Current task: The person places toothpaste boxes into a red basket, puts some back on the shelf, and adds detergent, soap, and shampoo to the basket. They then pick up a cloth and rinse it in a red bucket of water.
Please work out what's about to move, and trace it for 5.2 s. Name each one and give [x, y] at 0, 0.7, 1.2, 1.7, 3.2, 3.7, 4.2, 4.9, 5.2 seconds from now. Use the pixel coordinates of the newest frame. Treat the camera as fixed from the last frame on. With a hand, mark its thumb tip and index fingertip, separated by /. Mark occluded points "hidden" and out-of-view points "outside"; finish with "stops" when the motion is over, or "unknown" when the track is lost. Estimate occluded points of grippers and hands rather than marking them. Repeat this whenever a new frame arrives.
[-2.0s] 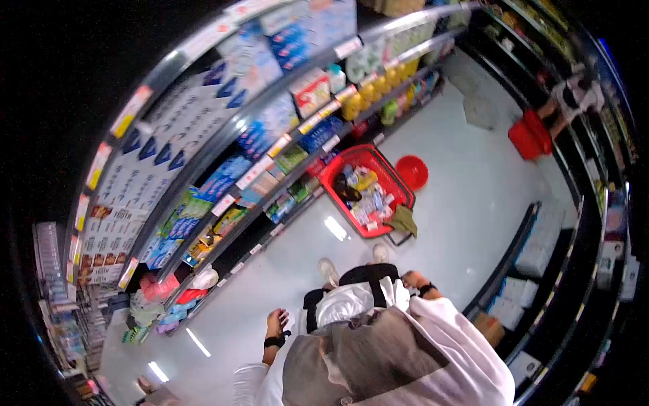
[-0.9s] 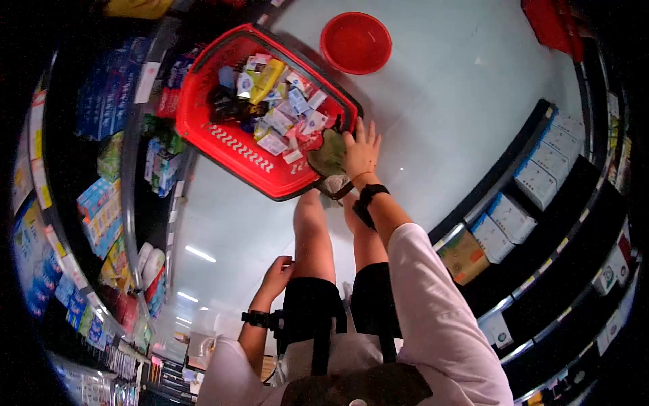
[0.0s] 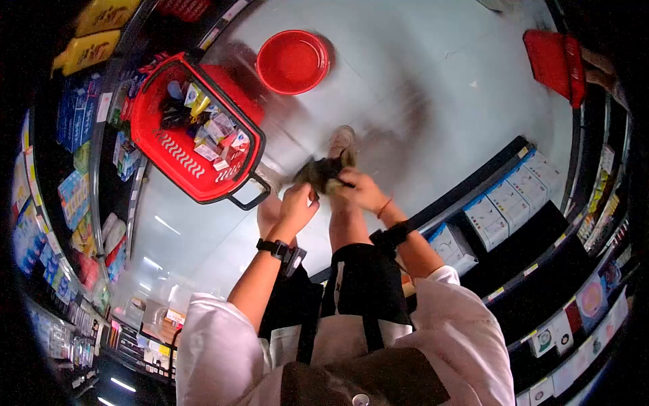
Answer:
olive green cloth: [327, 173] [308, 73] [291, 58] [297, 60] [294, 65] [290, 60] [300, 74] [295, 71] [300, 81]
left hand: [311, 201]/[312, 186] [283, 131]/[283, 130] [280, 86]/[279, 86] [290, 73]/[290, 73] [292, 89]/[291, 83] [288, 91]/[285, 84] [288, 85]/[286, 82] [291, 67]/[286, 52] [298, 68]/[298, 55]
right hand: [334, 185]/[337, 181] [325, 70]/[331, 64] [299, 63]/[307, 62] [309, 72]/[308, 71] [293, 69]/[296, 62] [294, 65]/[296, 61] [316, 81]/[313, 76] [286, 58]/[289, 56] [293, 47]/[288, 53]

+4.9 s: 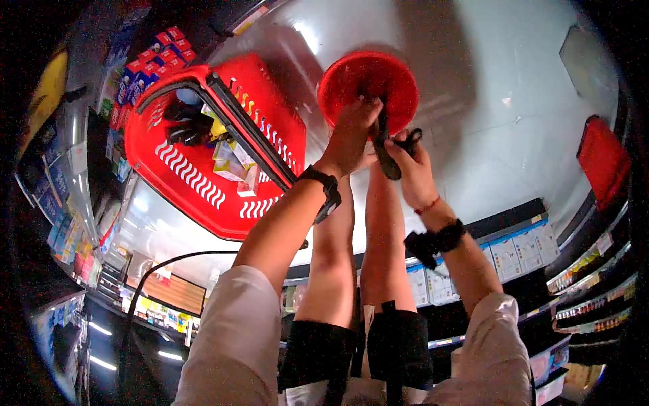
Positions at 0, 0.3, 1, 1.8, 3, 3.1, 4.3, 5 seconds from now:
olive green cloth: [380, 132] [395, 174] [404, 141] [391, 134] [375, 115] [373, 117] [393, 129] [367, 129]
left hand: [381, 131]/[380, 102] [395, 148]/[402, 130] [403, 162]/[405, 132] [389, 144]/[385, 98] [363, 96]/[365, 104] [370, 100]/[374, 110] [411, 124]/[395, 111] [365, 105]/[374, 113]
right hand: [389, 137]/[391, 130] [426, 176]/[413, 173] [424, 108]/[397, 106] [402, 125]/[387, 113] [385, 100]/[391, 98] [381, 101]/[389, 98] [399, 104]/[389, 98] [375, 113]/[380, 112]

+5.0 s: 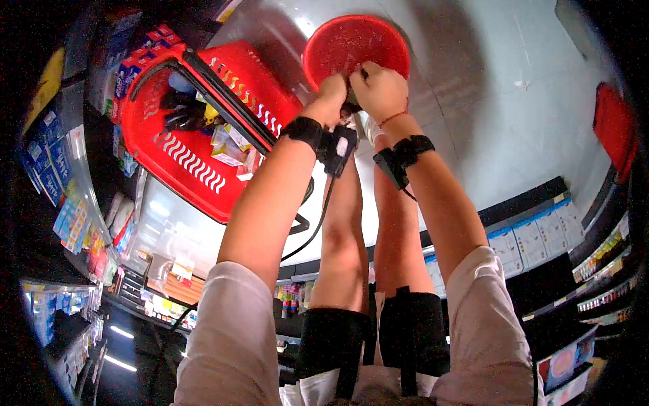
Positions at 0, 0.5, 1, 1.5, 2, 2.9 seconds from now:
olive green cloth: [352, 91] [383, 87] [371, 81] [349, 92] [359, 89] [430, 324]
left hand: [348, 69]/[360, 78] [377, 108]/[367, 52] [390, 72]/[370, 68] [341, 69]/[352, 76] [350, 71]/[361, 79] [360, 309]/[358, 264]
right hand: [353, 70]/[361, 71] [389, 93]/[384, 74] [370, 75]/[364, 72] [358, 72]/[364, 83] [369, 72]/[377, 80] [530, 351]/[519, 342]

